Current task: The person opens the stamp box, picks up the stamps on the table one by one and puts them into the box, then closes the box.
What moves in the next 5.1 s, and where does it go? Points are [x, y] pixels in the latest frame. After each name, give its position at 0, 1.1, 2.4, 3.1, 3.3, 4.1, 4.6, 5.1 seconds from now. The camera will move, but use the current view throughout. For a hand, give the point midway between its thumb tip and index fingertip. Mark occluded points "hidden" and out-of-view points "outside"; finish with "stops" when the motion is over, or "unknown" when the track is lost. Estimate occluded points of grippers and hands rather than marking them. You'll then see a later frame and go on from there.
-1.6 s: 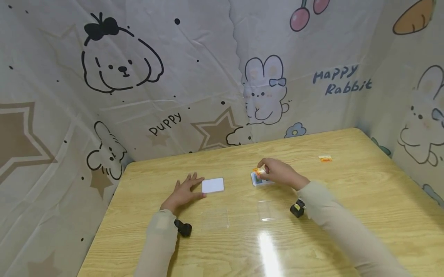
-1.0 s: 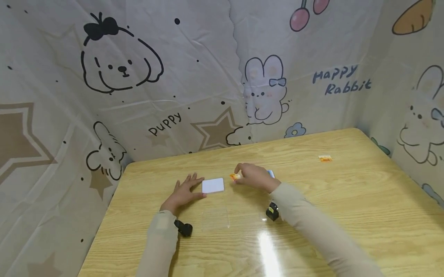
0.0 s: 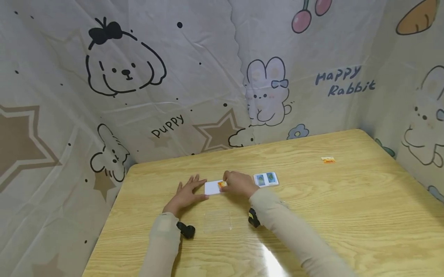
right hand: [222, 184] [221, 182] [244, 159] [285, 153] [297, 152] [324, 156] stops

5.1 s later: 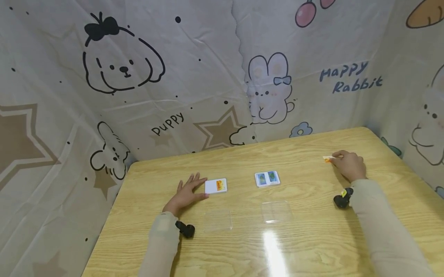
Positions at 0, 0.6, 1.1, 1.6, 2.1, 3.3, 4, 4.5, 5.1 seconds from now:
orange and white stamp: [329, 158] [329, 160] [328, 160] [329, 161] [328, 161] [286, 154] [241, 164] [227, 175] [215, 183]
right hand: [328, 155] [328, 157] [328, 159] [329, 158] [329, 160] [287, 155] [243, 165] [229, 174] [217, 180]

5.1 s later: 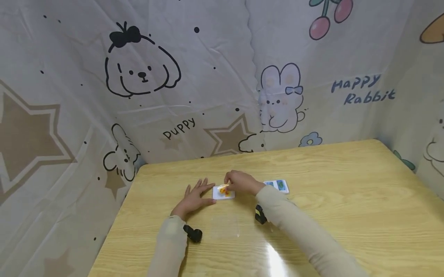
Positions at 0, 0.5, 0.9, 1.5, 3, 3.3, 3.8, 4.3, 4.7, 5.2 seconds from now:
right hand: [225, 185] [222, 188] [221, 189] [219, 189] [217, 190] [217, 189] [220, 197] [224, 217] [226, 224] [229, 223]

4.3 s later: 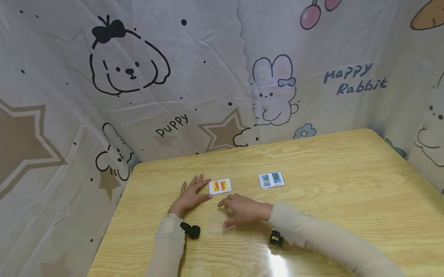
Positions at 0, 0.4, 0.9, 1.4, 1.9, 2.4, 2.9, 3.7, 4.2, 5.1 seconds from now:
clear plastic box lid: [221, 222] [222, 223] [223, 222] [221, 203] [221, 190] [220, 186] stops
right hand: [220, 213] [223, 220] [226, 219] [223, 199] [221, 188] [222, 183] [222, 183] [223, 184] [223, 185] [230, 179]

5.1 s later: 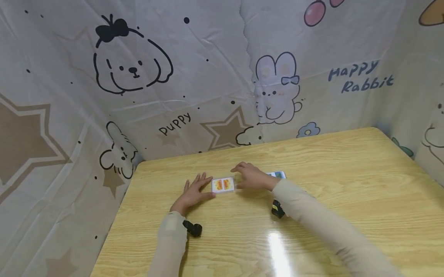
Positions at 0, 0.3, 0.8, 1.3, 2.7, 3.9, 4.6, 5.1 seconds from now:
clear plastic box lid: hidden [282, 213] [282, 213] [282, 213] [283, 214] [275, 179] stops
left hand: [214, 184] [215, 182] [227, 176] [248, 174] [266, 178] stops
right hand: [233, 178] [240, 181] [265, 200] [282, 204] [285, 209] [279, 177] stops

